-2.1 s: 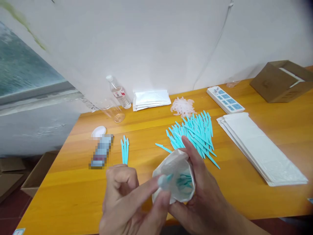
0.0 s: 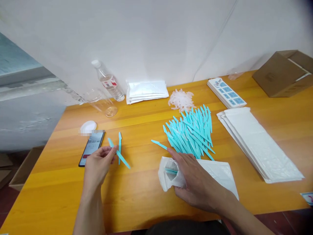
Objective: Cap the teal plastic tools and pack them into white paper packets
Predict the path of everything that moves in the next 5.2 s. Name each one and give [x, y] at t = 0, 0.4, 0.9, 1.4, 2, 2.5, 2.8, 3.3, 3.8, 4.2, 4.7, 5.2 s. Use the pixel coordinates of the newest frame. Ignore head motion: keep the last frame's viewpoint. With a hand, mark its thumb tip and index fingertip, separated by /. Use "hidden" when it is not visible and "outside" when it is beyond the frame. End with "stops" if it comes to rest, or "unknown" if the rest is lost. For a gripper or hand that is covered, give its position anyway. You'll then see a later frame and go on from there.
white paper packet: [196, 176] [199, 176] [194, 177] [196, 179] [198, 177] [172, 230] [147, 214] [136, 72] [147, 90] [144, 87] stops
teal plastic tool: [144, 168] [163, 177] hidden hidden hidden hidden hidden hidden hidden hidden hidden hidden
teal plastic tool: [120, 147] [120, 147] [120, 147] [149, 158] [153, 165] hidden hidden hidden hidden hidden hidden hidden
teal plastic tool: [160, 145] [160, 145] [160, 145] [160, 145] [160, 145] [160, 145] [160, 145] [160, 145] [160, 145] [160, 145] [159, 149] [147, 155]
right hand: [181, 183]/[167, 152] [179, 182]/[168, 149] [180, 185]/[169, 150] [179, 182]/[171, 148] [184, 181]/[182, 145] outside/[200, 155] [139, 211]/[163, 152] [155, 81]/[150, 77] [155, 93]/[152, 85] [170, 99]/[166, 90] [168, 153]/[167, 155] [159, 155]/[158, 158]

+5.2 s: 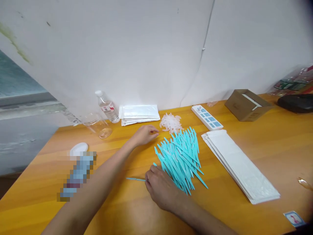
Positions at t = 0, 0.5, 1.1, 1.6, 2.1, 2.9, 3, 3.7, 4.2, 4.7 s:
teal plastic tool: [139, 180] [165, 163] [150, 172] [150, 172] [151, 174] [151, 174] [151, 176] [114, 165] [115, 161] [115, 161]
teal plastic tool: hidden hidden hidden hidden hidden hidden hidden hidden [158, 168] [154, 176]
small translucent cap: hidden [159, 130] [130, 172] [134, 172] [140, 176] [138, 177] [141, 178] [118, 150] stops
left hand: [158, 133]/[159, 134] [160, 133]/[160, 129] [127, 171]/[125, 169] [130, 174]/[128, 175] [138, 176]/[138, 176] [134, 178]/[135, 182] [137, 179]/[138, 182] [119, 152]/[117, 154] [142, 163]/[144, 161] [154, 136]/[155, 136]
right hand: [151, 179]/[150, 183] [169, 166]/[168, 169] [155, 171]/[150, 170] [156, 172]/[150, 171] [156, 174]/[150, 174] [157, 174]/[151, 174] [155, 176]/[149, 177] [168, 176]/[170, 180] [167, 176]/[166, 179] [161, 178]/[163, 185]

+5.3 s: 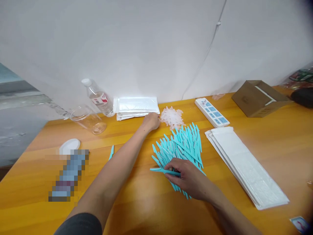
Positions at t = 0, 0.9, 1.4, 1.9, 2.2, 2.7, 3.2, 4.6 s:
teal plastic tool: [165, 172] [148, 182] [149, 186] [117, 172] [112, 160] stops
teal plastic tool: hidden hidden hidden hidden [161, 167] [154, 172] [157, 166] [153, 179]
small translucent cap: hidden [137, 182] [143, 183] [119, 152] [117, 148] stops
left hand: [158, 121]/[160, 119] [134, 185]/[137, 184] [140, 186]/[142, 184] [120, 156]/[120, 154] [136, 158]/[139, 151] [142, 169]/[145, 160] [155, 120]/[158, 119] [135, 184]/[137, 180]
right hand: [168, 175]/[165, 173] [153, 181]/[151, 183] [153, 184]/[150, 187] [149, 187]/[150, 187] [166, 175]/[168, 176] [161, 178]/[161, 179] [165, 173]/[165, 175] [156, 177]/[156, 181]

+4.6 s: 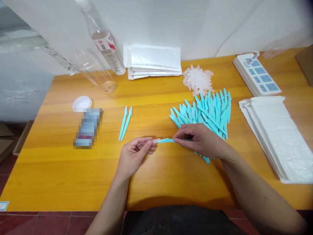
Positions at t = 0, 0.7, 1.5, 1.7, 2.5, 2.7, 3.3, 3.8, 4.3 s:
teal plastic tool: [171, 140] [140, 129] [133, 112] stops
teal plastic tool: hidden hidden [203, 130] [216, 124] [181, 130] [171, 136] [153, 141] [134, 119] [132, 122]
teal plastic tool: hidden hidden hidden hidden hidden hidden hidden [188, 140] [184, 135]
small translucent cap: [156, 141] [137, 114] [131, 110] stops
small translucent cap: hidden hidden hidden hidden [150, 121] [147, 134] [142, 133] [135, 112] [132, 110]
left hand: [152, 143]/[153, 140] [141, 122]/[140, 123] [183, 88]/[186, 86] [187, 81]/[190, 80] [145, 122]/[144, 120] [144, 136]/[144, 132] [148, 136]/[149, 135] [134, 119]/[131, 119] [140, 123]/[136, 117]
right hand: [176, 139]/[174, 143] [173, 139]/[173, 141] [203, 131]/[201, 132] [215, 127]/[212, 128] [189, 132]/[184, 137] [177, 134]/[175, 142] [160, 146]/[157, 153] [189, 142]/[190, 139] [191, 140]/[189, 141]

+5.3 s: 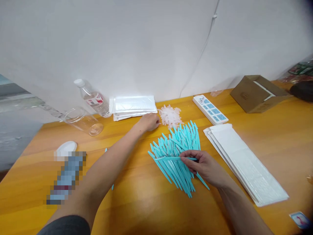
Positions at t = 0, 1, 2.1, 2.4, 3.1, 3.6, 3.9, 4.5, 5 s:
teal plastic tool: [174, 158] [154, 177] [116, 164] stops
teal plastic tool: hidden hidden [157, 172] [155, 172] [152, 172] [180, 148] [181, 148] [151, 181] [136, 186]
small translucent cap: hidden [136, 177] [118, 152] stops
small translucent cap: hidden hidden hidden hidden hidden hidden [159, 121] [142, 176] [132, 166]
right hand: [182, 157]/[179, 160] [154, 180]/[156, 182] [167, 180]/[168, 180] [168, 179]/[169, 181] [164, 173]/[162, 173] [183, 145]/[186, 154] [183, 146]/[186, 153] [158, 170]/[166, 174] [151, 188]/[150, 194]

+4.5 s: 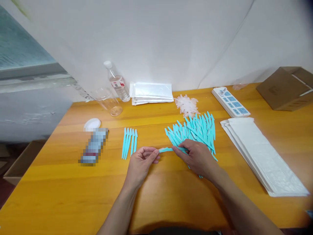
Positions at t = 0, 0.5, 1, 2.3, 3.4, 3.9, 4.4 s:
teal plastic tool: [172, 149] [160, 151] [141, 140] stops
teal plastic tool: hidden hidden hidden [194, 148] [187, 138] [173, 151] [153, 154]
small translucent cap: [159, 151] [150, 142] [142, 132] [140, 131] stops
small translucent cap: hidden hidden hidden hidden [173, 111] [153, 149] [148, 143]
left hand: [158, 150]/[156, 151] [156, 148]/[157, 149] [142, 146]/[141, 142] [159, 165]/[163, 159] [174, 114]/[174, 112] [150, 149]/[149, 148] [152, 149]/[152, 150]
right hand: [175, 147]/[180, 153] [166, 161]/[164, 166] [179, 163]/[178, 165] [199, 152]/[198, 156] [191, 142]/[184, 136] [178, 154]/[170, 149] [159, 166]/[155, 157]

